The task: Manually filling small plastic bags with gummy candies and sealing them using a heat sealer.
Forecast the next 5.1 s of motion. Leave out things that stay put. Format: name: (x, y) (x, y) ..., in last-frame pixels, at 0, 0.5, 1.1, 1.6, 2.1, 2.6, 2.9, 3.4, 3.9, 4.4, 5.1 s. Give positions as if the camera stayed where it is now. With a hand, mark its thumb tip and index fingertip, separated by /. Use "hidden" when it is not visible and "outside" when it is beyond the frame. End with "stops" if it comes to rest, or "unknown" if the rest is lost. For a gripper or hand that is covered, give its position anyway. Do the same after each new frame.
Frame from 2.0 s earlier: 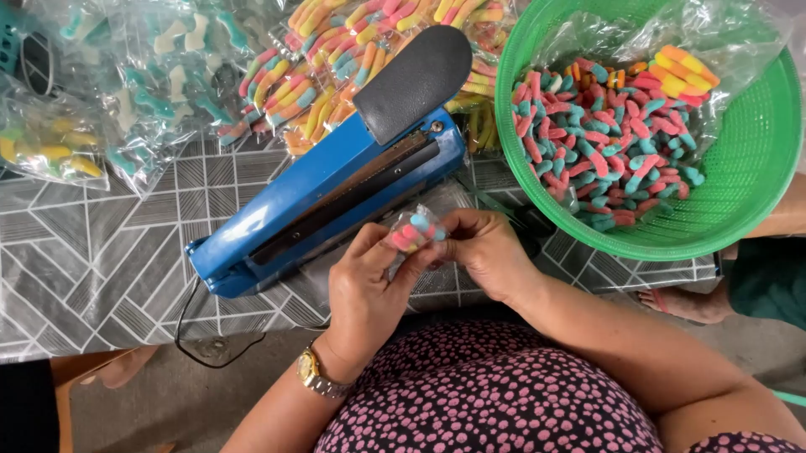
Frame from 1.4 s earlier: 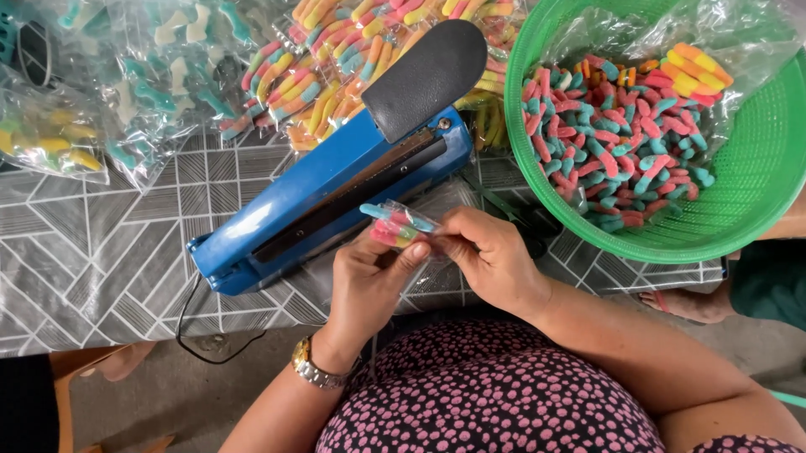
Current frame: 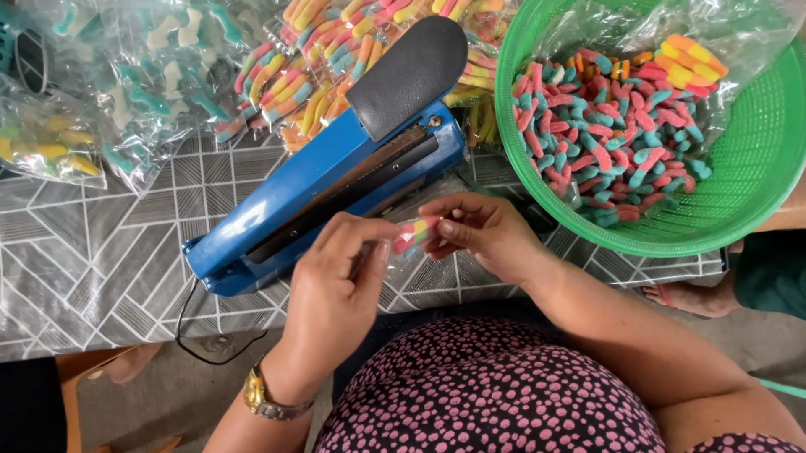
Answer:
bunch of pink, yellow and blue gummy worms: (414, 235) (406, 233) (424, 214) (617, 192) (481, 214) (469, 236) (462, 235) (440, 222) (421, 223) (422, 230) (409, 234)
small clear plastic bag: (402, 245) (391, 248) (344, 268) (236, 248) outside hidden hidden hidden hidden hidden hidden
long clear plastic bag: hidden hidden hidden hidden (411, 237) (414, 259) (411, 263) (412, 268) (421, 254) (420, 253) (411, 253)
left hand: (384, 243)/(397, 236) (363, 242)/(381, 234) (307, 285)/(305, 250) (198, 218)/(199, 214) (411, 258)/(415, 253) (389, 260)/(408, 242) (396, 269)/(416, 241) (402, 271)/(421, 255) (419, 258)/(420, 233) (424, 250)/(428, 229) (422, 250)/(423, 214)
right hand: (441, 229)/(424, 212) (438, 221)/(419, 203) (453, 202)/(443, 196) (651, 196)/(649, 185) (513, 200)/(509, 193) (498, 210)/(484, 202) (490, 209)/(473, 200) (460, 195)/(444, 183) (433, 203)/(422, 190) (458, 213)/(412, 201) (421, 244)/(402, 214)

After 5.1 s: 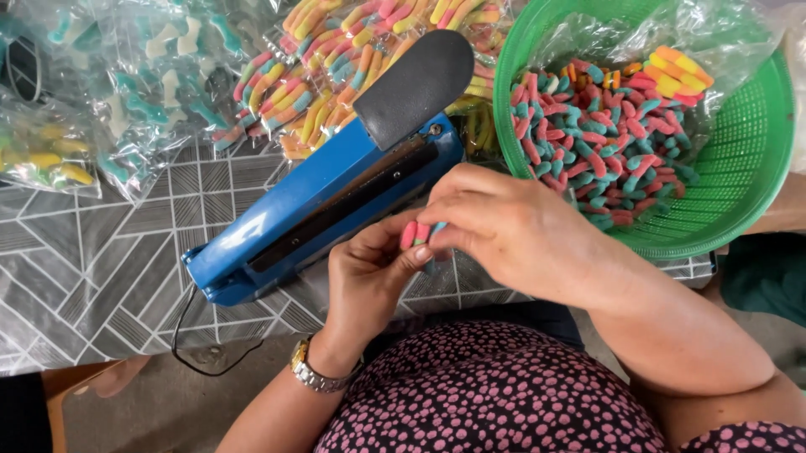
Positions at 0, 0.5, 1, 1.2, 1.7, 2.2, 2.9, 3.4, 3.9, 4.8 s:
bunch of pink, yellow and blue gummy worms: (419, 235) (420, 247) (426, 255) (433, 261) (440, 261) (447, 274) (364, 252) (337, 242) (326, 244) (327, 245)
long clear plastic bag: (422, 254) (420, 251) (422, 257) (425, 263) (423, 265) (461, 232) (358, 210) (324, 222) (315, 226) (317, 226)
left hand: (431, 251)/(431, 216) (440, 271)/(411, 200) (447, 277)/(424, 203) (443, 276)/(434, 223) (436, 268)/(437, 228) (445, 297)/(443, 268) (367, 241)/(372, 236) (350, 255)/(360, 253) (332, 257)/(354, 250) (334, 258)/(358, 255)
right hand: (432, 245)/(414, 216) (427, 233)/(433, 232) (438, 257)/(449, 253) (443, 265)/(445, 255) (490, 295)/(478, 309) (502, 261)/(534, 142) (376, 276)/(356, 224) (349, 242)/(339, 200) (254, 89)/(304, 22) (299, 94)/(320, 44)

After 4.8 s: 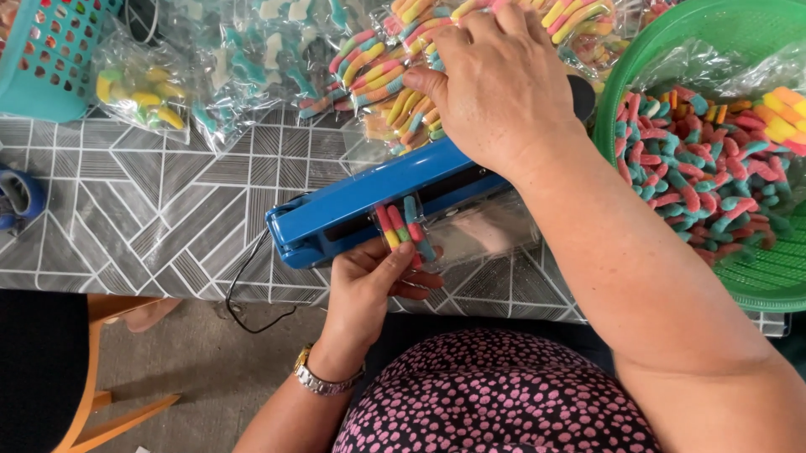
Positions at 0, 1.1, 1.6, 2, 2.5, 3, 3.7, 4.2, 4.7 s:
left hand: (408, 243)/(427, 244) (422, 259)/(430, 251) (424, 258)/(435, 257) (415, 249)/(429, 248) (415, 249)/(428, 248) (412, 245)/(428, 245) (409, 246)/(425, 243) (414, 245)/(421, 252) (415, 241)/(423, 247)
right hand: (411, 77)/(438, 31) (444, 88)/(439, 67) (441, 87)/(434, 60) (443, 88)/(437, 75) (444, 89)/(435, 66) (426, 73)/(437, 51) (447, 223)/(414, 185) (411, 230)/(384, 212) (452, 206)/(423, 195)

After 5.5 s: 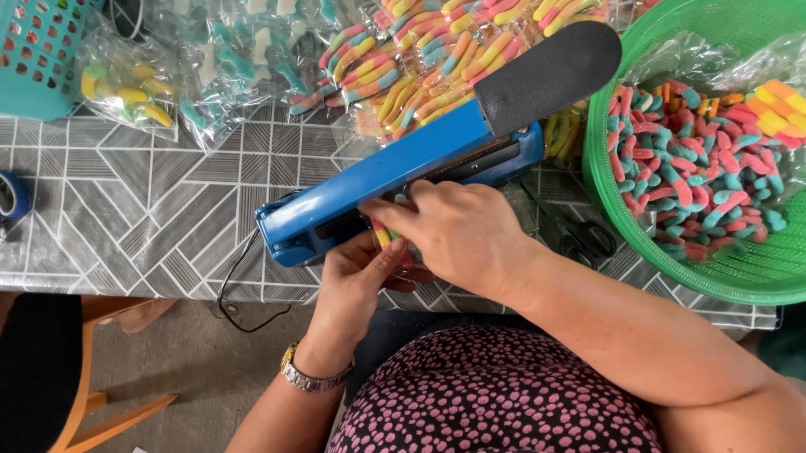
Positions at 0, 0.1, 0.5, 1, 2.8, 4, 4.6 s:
bunch of pink, yellow and blue gummy worms: (388, 234) (394, 228) (394, 227) (394, 228) (404, 248) stops
blue heat sealer with black handle: (412, 166) (412, 166) (412, 166) (412, 166) (407, 171) (401, 180) (401, 180)
right hand: (398, 219)/(378, 210) (419, 206)/(398, 200) (443, 199)/(435, 199) (422, 172)/(412, 181) (372, 74)/(424, 14) (419, 99)/(431, 64) (421, 97)/(432, 66)

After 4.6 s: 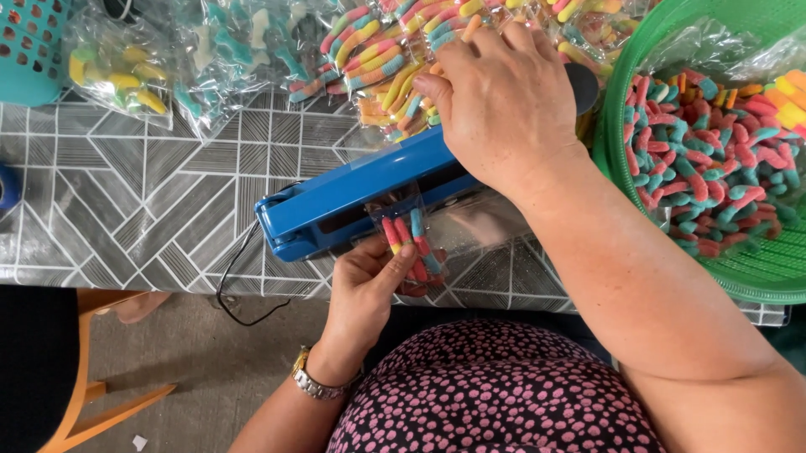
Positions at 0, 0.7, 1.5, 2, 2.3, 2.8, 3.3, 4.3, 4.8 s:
blue heat sealer with black handle: (405, 172) (406, 173) (403, 176) (401, 176) (401, 177) (402, 176) (402, 175) (404, 177) (418, 162)
right hand: (428, 86)/(439, 52) (428, 85)/(440, 53) (416, 90)/(431, 56) (432, 86)/(426, 72) (415, 91)/(419, 58) (417, 92)/(420, 55) (417, 95)/(420, 57) (418, 91)/(419, 50) (430, 94)/(441, 96)

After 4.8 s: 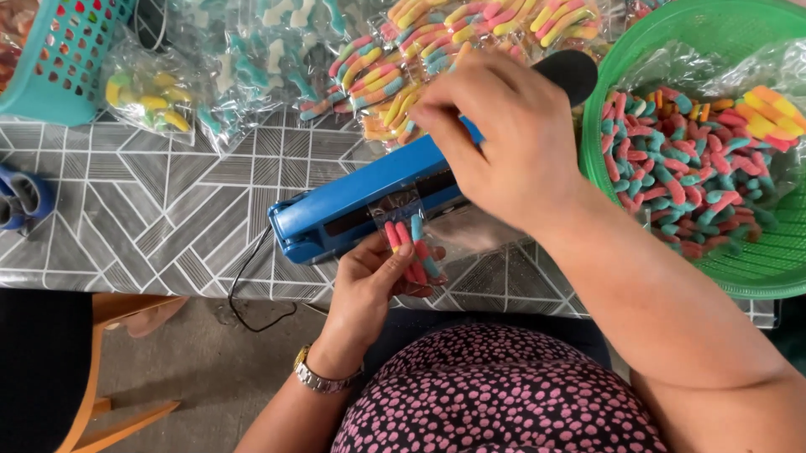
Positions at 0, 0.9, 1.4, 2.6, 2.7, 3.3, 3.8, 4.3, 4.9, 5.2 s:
bunch of pink, yellow and blue gummy worms: (411, 249) (404, 256) (405, 245) hidden hidden hidden (469, 289) (473, 289) (473, 286) (478, 291)
long clear plastic bag: (399, 214) (392, 211) (397, 210) (443, 205) (439, 211) (516, 277) (495, 242) (493, 239) (492, 239) (502, 241)
bunch of yellow-orange gummy worms: (773, 113) (773, 113) (773, 113) (773, 113) (773, 113) (773, 113) (774, 116) (774, 103) (763, 124) (608, 184)
left hand: (410, 246)/(424, 241) (413, 253)/(414, 233) (406, 244)/(409, 215) (467, 286)/(452, 218) (451, 257)/(448, 224) (500, 258)/(499, 261) (473, 219)/(485, 215) (481, 220)/(477, 214) (494, 226)/(493, 223) (504, 237)/(514, 220)
right hand: (421, 106)/(431, 107) (401, 227)/(386, 209) (456, 206)/(430, 185) (462, 238)/(454, 231) (461, 252)/(453, 247) (520, 244)/(531, 235) (765, 143)/(793, 111) (788, 119)/(793, 95) (771, 156)/(794, 117) (625, 213)/(642, 184)

